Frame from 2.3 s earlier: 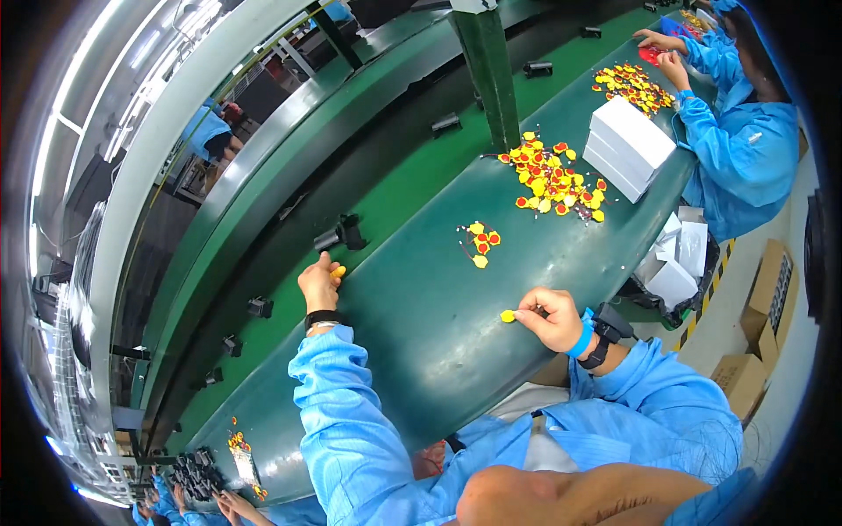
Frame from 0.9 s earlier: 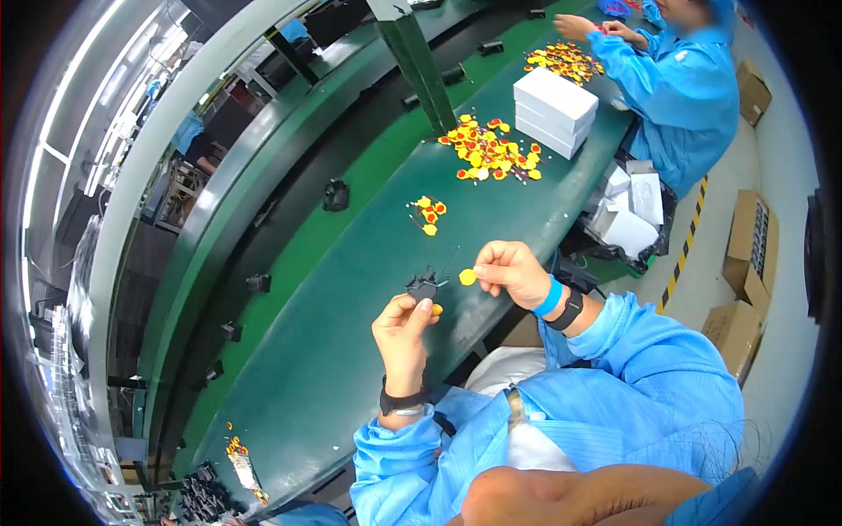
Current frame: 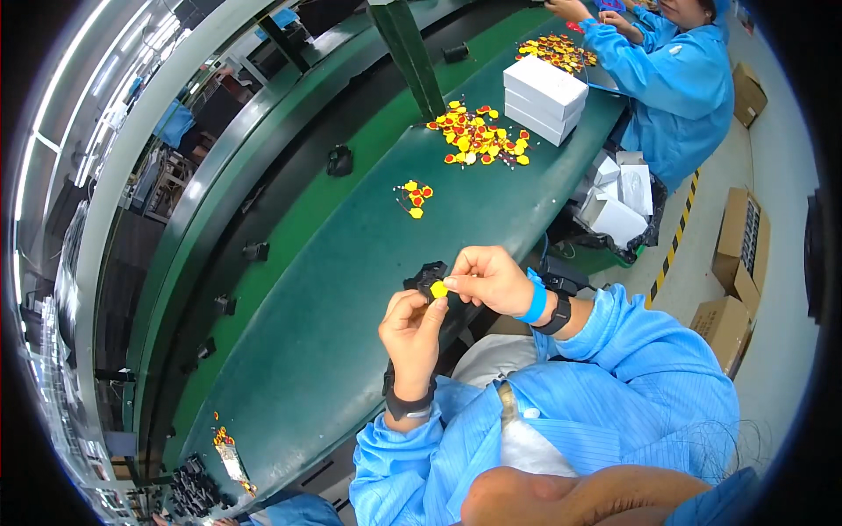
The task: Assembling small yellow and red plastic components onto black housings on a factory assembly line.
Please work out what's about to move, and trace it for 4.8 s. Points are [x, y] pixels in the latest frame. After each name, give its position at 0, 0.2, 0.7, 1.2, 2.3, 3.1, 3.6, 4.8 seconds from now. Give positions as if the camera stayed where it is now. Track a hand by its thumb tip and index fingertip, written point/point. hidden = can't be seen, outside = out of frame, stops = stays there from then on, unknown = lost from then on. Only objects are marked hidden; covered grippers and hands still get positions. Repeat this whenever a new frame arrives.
black plastic housing: [426, 279] [424, 278] [432, 286] [423, 279] [333, 162] stops
yellow hexagonal component: [438, 289] [438, 288] [446, 298] [438, 292] [345, 168] stops
yellow hexagonal component: [416, 195] [416, 195] [416, 195] [416, 195] hidden [418, 263] [426, 283] [449, 298]
left hand: [441, 301]/[432, 302] [440, 300]/[431, 303] [442, 311]/[431, 316] [430, 303]/[421, 307] [338, 230]/[334, 220] [415, 266]/[416, 264] [421, 288]/[419, 281] [437, 311]/[439, 301]
right hand: [447, 281]/[458, 286] [445, 283]/[457, 287] [450, 303]/[440, 289] [438, 300]/[438, 286] [414, 203]/[412, 198] [430, 258]/[430, 252] [436, 277]/[432, 276] [461, 291]/[454, 286]

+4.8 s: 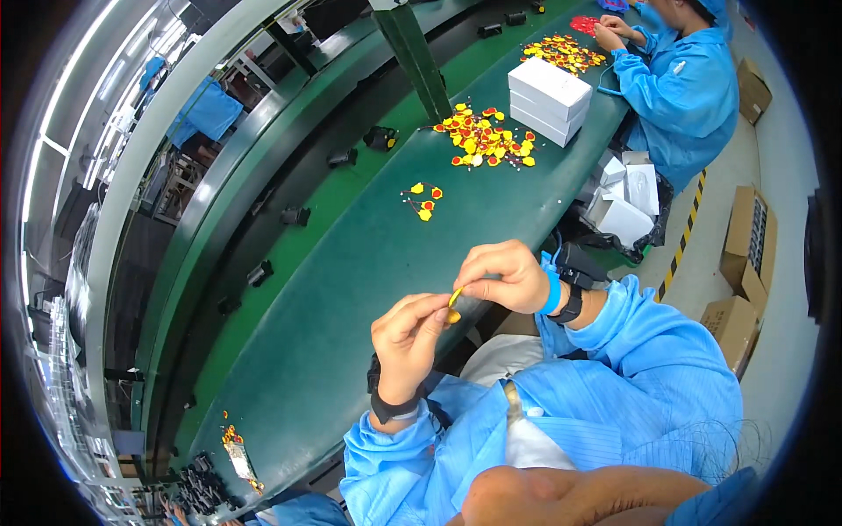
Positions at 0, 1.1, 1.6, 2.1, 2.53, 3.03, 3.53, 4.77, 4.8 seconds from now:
black plastic housing: [229, 305] [229, 305] [229, 305] [229, 305] [303, 219] [315, 193] [397, 207] [419, 294] [420, 294]
yellow hexagonal component: [455, 297] [460, 282] [451, 268] [456, 242] [452, 247] [450, 245] [454, 244] [438, 302] [437, 302]
left hand: [444, 310]/[446, 301] [391, 425]/[394, 426] [432, 433]/[431, 439] [361, 426]/[365, 422] [292, 226]/[301, 229] [300, 204]/[303, 213] [392, 239]/[396, 241] [441, 312]/[433, 314] [441, 312]/[433, 315]
right hand: [468, 290]/[460, 286] [469, 281]/[470, 288] [461, 267]/[464, 272] [464, 243]/[467, 246] [461, 254]/[462, 254] [455, 257]/[458, 258] [462, 248]/[464, 250] [447, 299]/[458, 301] [447, 299]/[458, 302]

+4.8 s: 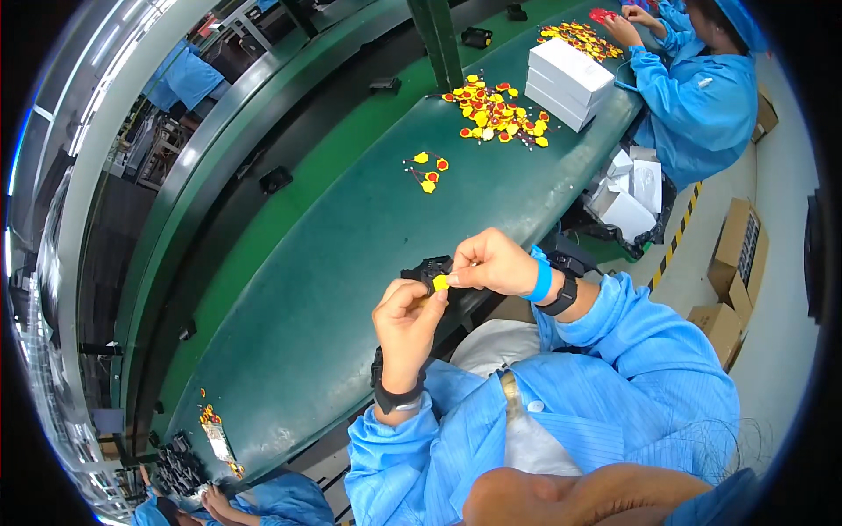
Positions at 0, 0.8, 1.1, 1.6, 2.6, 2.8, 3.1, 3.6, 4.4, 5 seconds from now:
black plastic housing: [429, 274] [420, 273] [307, 198] [262, 201] [338, 113] stops
yellow hexagonal component: [441, 283] [433, 287] [319, 205] hidden hidden hidden hidden hidden hidden hidden
yellow hexagonal component: [428, 187] [428, 187] [428, 187] [428, 187] [428, 187] [428, 187] [428, 187] [428, 187] [435, 200] [441, 212]
left hand: [443, 294]/[433, 296] [431, 296]/[424, 296] [314, 213]/[307, 212] [269, 207]/[241, 197] [408, 281]/[407, 275] [352, 245]/[349, 245] [321, 209]/[307, 203] [417, 219]/[416, 217] [432, 231]/[431, 231] [431, 226]/[435, 224]
right hand: [449, 279]/[461, 283] [438, 289]/[437, 278] [468, 227]/[466, 200] [474, 222]/[474, 222] [469, 219]/[471, 218] [471, 218]/[473, 217] [471, 220]/[473, 221] [470, 217]/[473, 216] [427, 191]/[429, 181] [448, 198]/[449, 204]

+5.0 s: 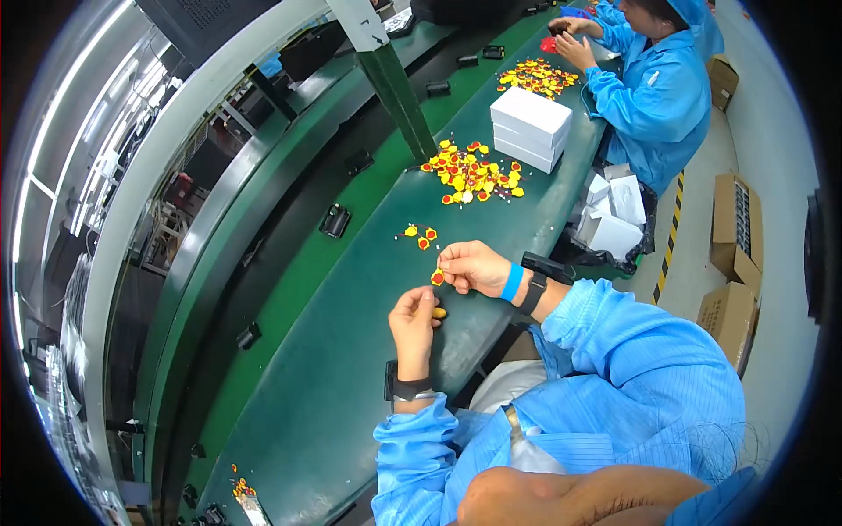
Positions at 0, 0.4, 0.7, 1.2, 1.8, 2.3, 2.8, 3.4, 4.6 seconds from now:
yellow hexagonal component: [437, 277] [440, 309] [454, 322] [451, 319] [453, 331] [451, 298] [478, 259] [469, 267] [459, 314]
left hand: [430, 291]/[433, 289] [439, 313]/[436, 310] [457, 327]/[454, 320] [450, 329]/[450, 325] [445, 337]/[446, 336] [417, 483]/[418, 481] [434, 457]/[431, 455] [421, 465]/[422, 462] [425, 408]/[423, 399]
right hand: [441, 264]/[443, 269] [448, 293]/[451, 304] [459, 315]/[463, 326] [458, 315]/[460, 320] [462, 323]/[467, 328] [459, 294]/[464, 300] [486, 259]/[486, 268] [479, 265]/[480, 274] [473, 311]/[474, 310]

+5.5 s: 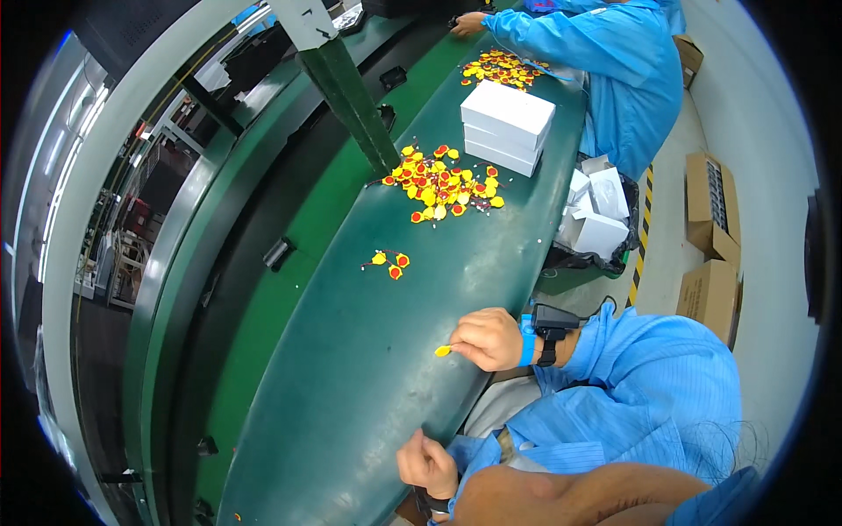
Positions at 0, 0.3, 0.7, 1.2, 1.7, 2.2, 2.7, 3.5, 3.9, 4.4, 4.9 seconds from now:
yellow hexagonal component: [442, 350] [442, 351] [441, 350] [442, 351] [442, 350] [442, 350] [449, 342] [447, 348] [441, 352] [442, 351] [446, 304]
left hand: [421, 442]/[419, 433] [421, 441]/[418, 432] [420, 439]/[418, 431] [420, 437]/[418, 429] [421, 436]/[418, 428] [419, 437]/[418, 428] [425, 425]/[422, 417] [399, 471]/[401, 484] [397, 457]/[404, 471] [391, 459]/[400, 473] [386, 454]/[394, 466]
right hand: [457, 347]/[459, 344] [456, 347]/[458, 344] [456, 348]/[458, 345] [455, 347]/[459, 344] [455, 348]/[458, 343] [455, 347]/[459, 344] [462, 334]/[467, 334] [461, 344]/[465, 341] [455, 351]/[459, 345] [456, 348]/[459, 343] [460, 303]/[461, 305]

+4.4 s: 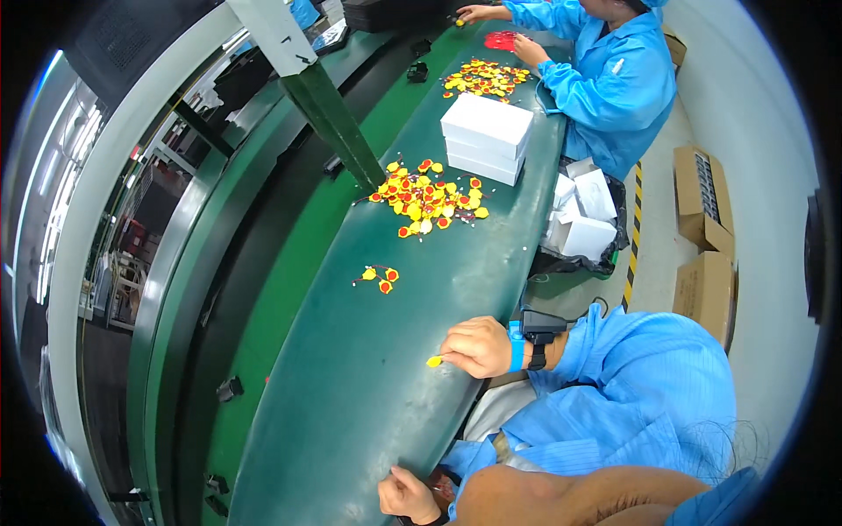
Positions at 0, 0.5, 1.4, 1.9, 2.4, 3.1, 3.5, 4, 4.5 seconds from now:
yellow hexagonal component: [434, 362] [436, 316] [405, 208] [394, 167] [388, 172] hidden hidden [475, 213] [456, 259]
right hand: [447, 358]/[450, 353] [449, 314]/[451, 316] [424, 173]/[430, 177] [399, 175]/[405, 176] [406, 194]/[407, 196] [403, 192]/[408, 196] [428, 201]/[431, 207] [484, 211]/[482, 212] [467, 260]/[466, 265]

